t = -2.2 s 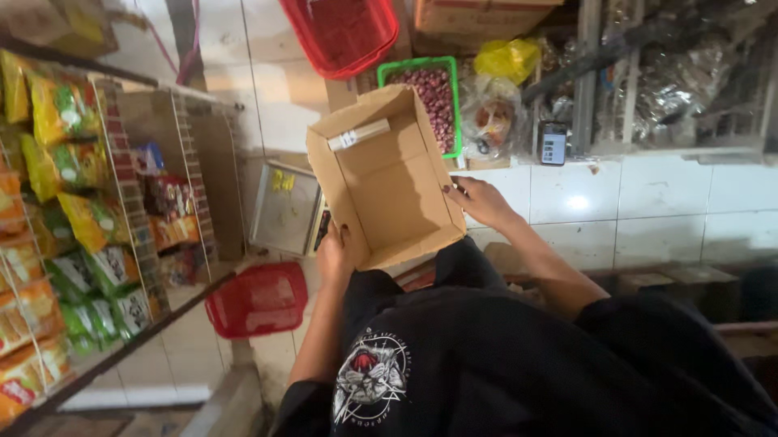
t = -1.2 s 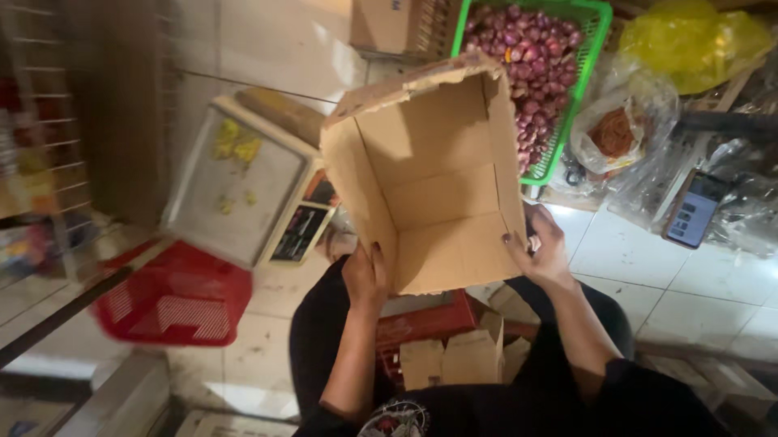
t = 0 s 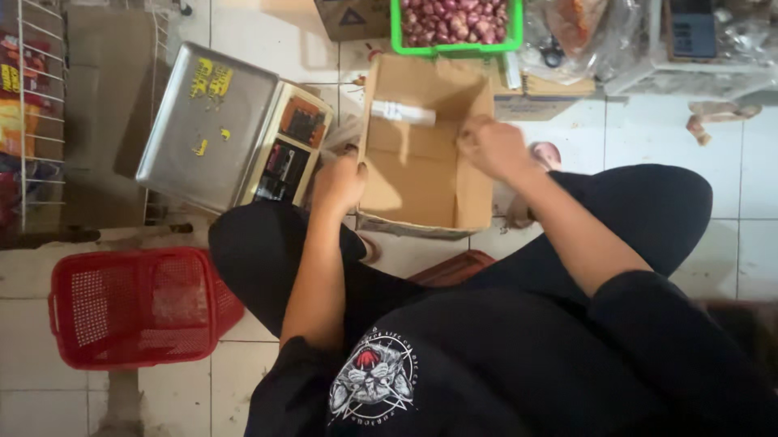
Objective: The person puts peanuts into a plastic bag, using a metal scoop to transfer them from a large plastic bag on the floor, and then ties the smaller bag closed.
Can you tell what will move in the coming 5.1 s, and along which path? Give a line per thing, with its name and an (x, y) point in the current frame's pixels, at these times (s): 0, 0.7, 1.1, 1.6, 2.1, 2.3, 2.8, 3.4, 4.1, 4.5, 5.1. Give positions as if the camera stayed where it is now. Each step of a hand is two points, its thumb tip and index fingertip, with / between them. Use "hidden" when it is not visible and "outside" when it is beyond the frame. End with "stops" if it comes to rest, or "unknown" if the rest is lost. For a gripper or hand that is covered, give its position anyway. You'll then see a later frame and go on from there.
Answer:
open cardboard box: (425, 146) (457, 171) (470, 173) (461, 173) (446, 169) (448, 169) (446, 166) (445, 167) (445, 167) (445, 167) (435, 156)
folded pack of plastic bags: (404, 114) (404, 114) (476, 135) (460, 149) (543, 52) (529, 40) (524, 48) (471, 128) (407, 121) (364, 109) (259, 113)
left hand: (363, 165)/(359, 163) (409, 183)/(401, 185) (415, 190)/(411, 187) (411, 192)/(406, 183) (407, 205)/(397, 188) (406, 204)/(399, 188) (411, 201)/(398, 189) (414, 171)/(410, 152) (414, 143)/(410, 131) (390, 145)/(383, 135) (289, 116)/(290, 116)
right hand: (461, 142)/(467, 137) (471, 165)/(472, 156) (471, 159)/(469, 152) (463, 179)/(462, 172) (536, 90)/(536, 86) (511, 75)/(515, 76) (510, 73)/(512, 78) (480, 114)/(482, 114) (421, 105)/(413, 95) (410, 103)/(404, 92) (397, 163)/(394, 123)

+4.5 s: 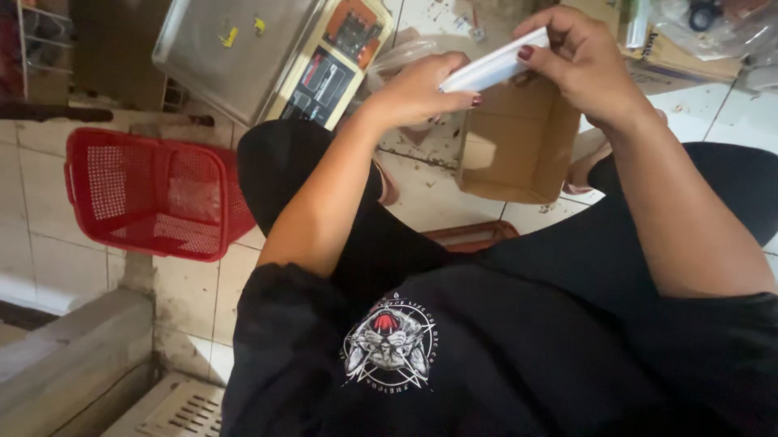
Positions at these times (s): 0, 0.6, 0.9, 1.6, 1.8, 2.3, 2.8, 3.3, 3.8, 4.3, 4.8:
open cardboard box: (517, 140) (514, 123) (505, 95) (532, 134) (541, 126) stops
folded pack of plastic bags: (495, 63) (333, 21) (362, 5) (369, 22) (368, 24) (340, 10) outside outside (562, 82) outside outside
large plastic bag of peanuts: (407, 67) (407, 67) (431, 76) (464, 47) (445, 51) (451, 44) stops
small white paper label: hidden (353, 70) (376, 53) (377, 67) (378, 68) (358, 68) (336, 35) (422, 46) (493, 132) (518, 28) outside
left hand: (474, 101)/(466, 82) (354, 23)/(354, 23) (376, 2)/outside (380, 19)/(378, 13) (381, 23)/(383, 23) (356, 16)/(348, 5) outside outside/(440, 5) (537, 120)/(535, 111) outside/(533, 5) outside
right hand: (521, 53)/(517, 35) (460, 113)/(471, 63) (437, 115)/(437, 97) (518, 75)/(515, 75) (459, 98)/(460, 77) (395, 125)/(386, 112) (386, 123)/(385, 112) (529, 17)/outside (616, 49)/(612, 35) outside outside

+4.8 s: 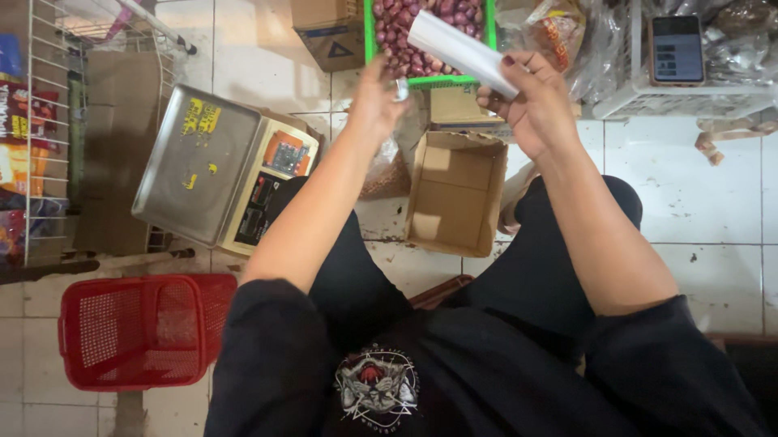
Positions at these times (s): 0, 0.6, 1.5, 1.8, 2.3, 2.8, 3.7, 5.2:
folded pack of plastic bags: (466, 55) (415, 116) (420, 129) (425, 141) (406, 110) (417, 114) (523, 102) (472, 97)
small clear plastic bag: hidden hidden hidden hidden (495, 94) (477, 115) (501, 137) (456, 145)
left hand: (383, 53)/(396, 56) (435, 110)/(435, 102) (418, 106)/(427, 99) (426, 111)/(436, 105) (416, 114)/(423, 108) (412, 108)/(425, 110) (445, 144)/(449, 134) (436, 125)/(435, 121)
right hand: (510, 65)/(508, 59) (448, 136)/(443, 130) (466, 122)/(464, 121) (463, 123)/(469, 123) (565, 59)/(561, 59) (512, 115)/(503, 101) (520, 112)/(529, 123) (475, 117)/(470, 117)

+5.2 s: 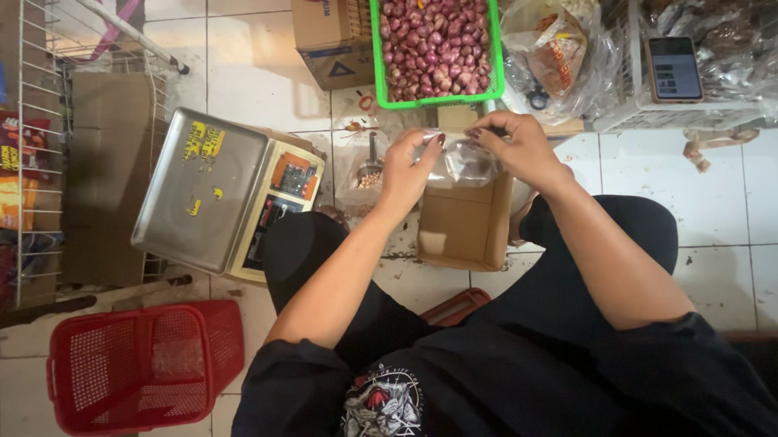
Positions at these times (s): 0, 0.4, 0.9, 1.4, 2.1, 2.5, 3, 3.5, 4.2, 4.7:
small clear plastic bag: (459, 160) (467, 179) (452, 173) (448, 160) (464, 193) (456, 176) (429, 181) (439, 185) (449, 165) (452, 160)
small clear plastic bag: hidden (499, 130) (545, 87) (551, 82) hidden hidden hidden hidden hidden hidden
left hand: (439, 142)/(438, 138) (450, 162)/(454, 151) (407, 140)/(410, 139) (412, 133)/(404, 147) (424, 142)/(428, 146) (421, 137)/(428, 140) (425, 140)/(436, 143) (434, 142)/(439, 159) (429, 142)/(443, 148) (440, 152)/(435, 152)
right hand: (477, 133)/(471, 132) (494, 119)/(488, 116) (599, 53)/(598, 57) (554, 95)/(580, 48) (462, 123)/(464, 125) (456, 124)/(456, 127) (425, 166)/(434, 170) (420, 154)/(427, 159) (432, 153)/(426, 145) (452, 119)/(453, 97)

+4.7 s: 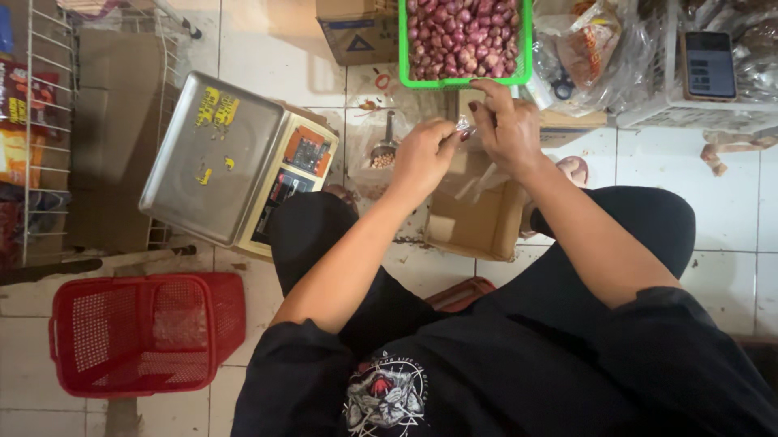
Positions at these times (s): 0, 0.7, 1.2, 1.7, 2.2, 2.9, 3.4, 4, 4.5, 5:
open cardboard box: (477, 206) (477, 206) (477, 206) (477, 206) (469, 191) (401, 144) (324, 106) (302, 162) (187, 288) (159, 313)
small clear plastic bag: (472, 146) (467, 120) (454, 127) (418, 140) (388, 156) (358, 187) (335, 223) (306, 265) (355, 296) (327, 237)
left hand: (460, 136)/(454, 136) (454, 134)/(458, 113) (434, 117)/(433, 115) (418, 141)/(409, 130) (388, 156)/(382, 150) (354, 121)/(340, 121) (304, 118)/(294, 103) (271, 243)/(265, 231) (322, 301)/(329, 305) (311, 231)/(307, 227)
right hand: (476, 103)/(480, 79) (458, 125)/(457, 114) (474, 122)/(480, 113) (495, 178)/(496, 168) (510, 199)/(517, 196) (535, 140)/(538, 140) (446, 73)/(450, 72) (419, 128)/(430, 134) (232, 216)/(235, 214) (351, 149)/(354, 142)

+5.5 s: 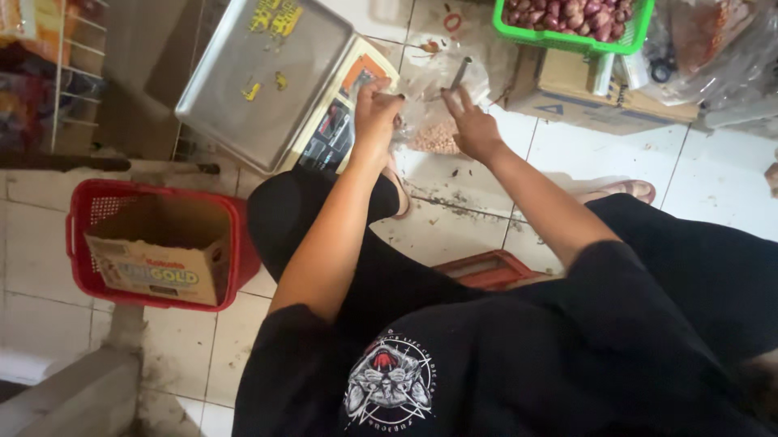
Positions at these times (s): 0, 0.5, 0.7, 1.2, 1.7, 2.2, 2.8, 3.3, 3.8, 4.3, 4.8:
small clear plastic bag: (389, 107) (435, 130) (437, 120) (515, 159) (536, 176) (553, 158) (542, 158) (526, 162) (540, 143) (515, 134) (518, 138)
large plastic bag of peanuts: (438, 107) (473, 135) (477, 151) (502, 172) stops
left hand: (402, 100)/(389, 81) (425, 108)/(426, 99) (422, 113)/(418, 102) (516, 150)/(521, 129) (549, 170)/(551, 143) (526, 153)/(529, 150) (539, 165)/(540, 153) (517, 146)/(515, 140) (523, 156)/(523, 135) (510, 137)/(511, 130) (517, 147)/(517, 137)
right hand: (459, 138)/(448, 94) (512, 174)/(510, 174) (530, 185)/(528, 183) (535, 163)/(528, 137) (549, 158)/(545, 155) (586, 143)/(582, 140) (568, 137)/(561, 140) (537, 162)/(549, 143) (557, 127)/(561, 106) (522, 134)/(538, 106) (524, 115)/(528, 102)

